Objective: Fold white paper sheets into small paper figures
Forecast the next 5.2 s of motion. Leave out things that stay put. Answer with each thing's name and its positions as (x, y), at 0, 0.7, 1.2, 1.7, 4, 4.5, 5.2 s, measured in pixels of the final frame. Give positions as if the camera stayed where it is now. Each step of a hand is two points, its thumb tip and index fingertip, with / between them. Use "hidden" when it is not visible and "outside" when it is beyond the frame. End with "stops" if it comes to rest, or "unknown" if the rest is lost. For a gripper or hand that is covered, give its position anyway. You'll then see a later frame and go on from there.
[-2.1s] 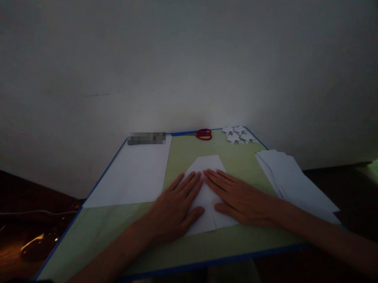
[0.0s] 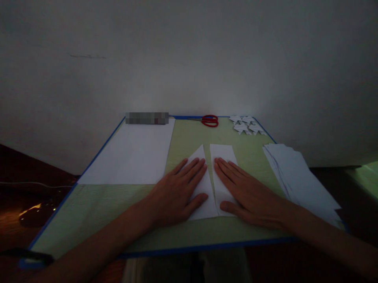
white square paper sheet with diagonal fold: (192, 191) (191, 182) (183, 184) (184, 183) (187, 189) (184, 185) (185, 190)
white paper strip: (226, 178) (224, 174) (227, 173) (230, 172) hidden (311, 184) hidden
left hand: (207, 199)/(209, 169) (199, 191)/(206, 176) (205, 206)/(216, 183) (205, 222)/(226, 204) (156, 186)/(161, 174) (152, 187)/(159, 178) (179, 128)/(183, 127)
right hand: (219, 207)/(213, 168) (220, 198)/(212, 163) (222, 208)/(211, 176) (225, 227)/(213, 184) unknown

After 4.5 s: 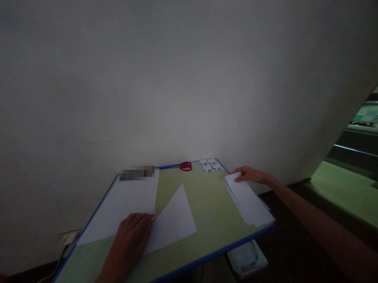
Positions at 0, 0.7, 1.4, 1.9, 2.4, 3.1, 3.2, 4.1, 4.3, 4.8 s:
white square paper sheet with diagonal fold: (172, 222) (173, 227) (171, 209) (171, 186) (176, 179) (174, 179) (174, 179) (174, 178) (175, 179) (173, 186)
left hand: (150, 225)/(154, 219) (165, 180)/(168, 179) (172, 188)/(171, 187) (167, 181)/(162, 173) (179, 200)/(168, 169) (163, 174)/(162, 173) unknown
right hand: (235, 181)/(232, 180) (189, 191)/(184, 185) (176, 165)/(177, 170) (174, 176)/(174, 177) (180, 169)/(179, 173) (183, 166)/(183, 169) (182, 169)/(182, 168) (184, 172)/(184, 169) (183, 173)/(184, 169) (185, 176)/(184, 176)

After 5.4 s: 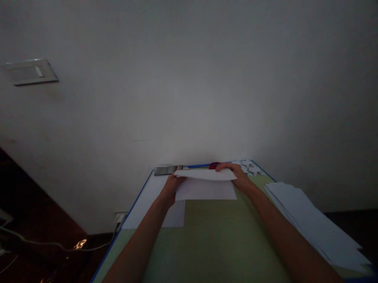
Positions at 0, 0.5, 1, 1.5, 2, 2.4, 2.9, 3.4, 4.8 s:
white square paper sheet with diagonal fold: (206, 182) (199, 177) (202, 145) (208, 135) (206, 148) (205, 142) (203, 141) (201, 143) (203, 147)
left hand: (191, 174)/(190, 172) (186, 175)/(188, 169) (176, 131)/(184, 138) (202, 119)/(195, 116) (203, 119)/(193, 113) (200, 116)/(191, 116) (200, 117)/(191, 116) (198, 118)/(189, 117) (186, 112)/(184, 114)
right hand: (219, 172)/(217, 171) (218, 178)/(208, 159) (201, 135)/(198, 128) (213, 119)/(216, 96) (216, 113)/(219, 101) (218, 110)/(219, 106) (218, 111)/(219, 106) (218, 113)/(218, 109) (223, 110)/(220, 107)

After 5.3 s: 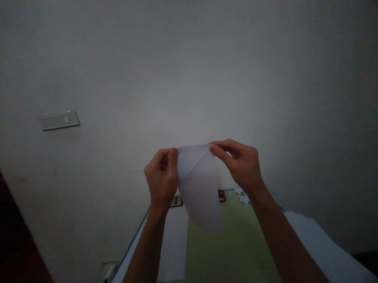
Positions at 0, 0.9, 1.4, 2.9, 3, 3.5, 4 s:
white square paper sheet with diagonal fold: (198, 184) (198, 184) (197, 182) (201, 186) (200, 186) (204, 192) (207, 187)
left hand: (176, 149)/(179, 156) (175, 150)/(177, 153) (174, 149)/(178, 153) (177, 149)/(181, 153) (176, 148)/(180, 154) (177, 146)/(178, 161) (192, 156)/(183, 172)
right hand: (211, 148)/(209, 146) (208, 150)/(208, 150) (208, 150)/(210, 149) (212, 146)/(213, 149) (211, 146)/(213, 149) (215, 143)/(215, 147) (222, 142)/(222, 145)

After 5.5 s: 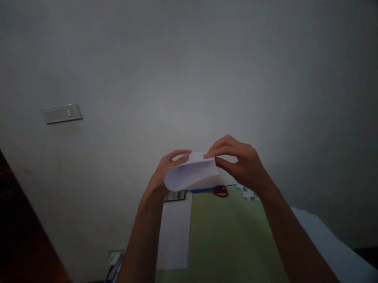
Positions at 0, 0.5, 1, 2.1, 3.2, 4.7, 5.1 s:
white square paper sheet with diagonal fold: (192, 171) (198, 162) (200, 164) (199, 172) (204, 183) (199, 159) (198, 161)
left hand: (192, 158)/(191, 153) (190, 147)/(188, 147) (191, 145)/(189, 148) (183, 143)/(183, 157) (178, 142)/(179, 146) (177, 139)/(173, 159) (180, 140)/(171, 161)
right hand: (207, 160)/(204, 160) (208, 155)/(207, 154) (213, 138)/(213, 136) (215, 141)/(216, 139) (216, 139)/(216, 140) (211, 142)/(214, 138) (210, 144)/(212, 138)

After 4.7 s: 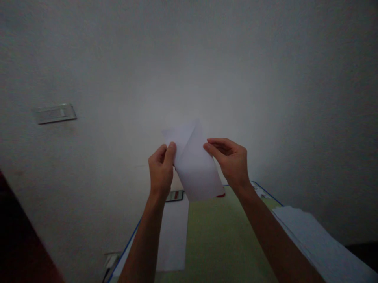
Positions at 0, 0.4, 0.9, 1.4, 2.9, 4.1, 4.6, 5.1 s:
left hand: (174, 143)/(170, 161) (176, 144)/(168, 163) (177, 144)/(170, 163) (176, 143)/(172, 161) (176, 143)/(171, 160) (182, 147)/(181, 155) (174, 145)/(170, 166) (174, 145)/(171, 160)
right hand: (205, 146)/(207, 142) (203, 148)/(206, 142) (204, 147)/(206, 141) (204, 147)/(205, 140) (200, 149)/(203, 149) (202, 151)/(203, 152) (203, 150)/(204, 151) (200, 156)/(203, 156)

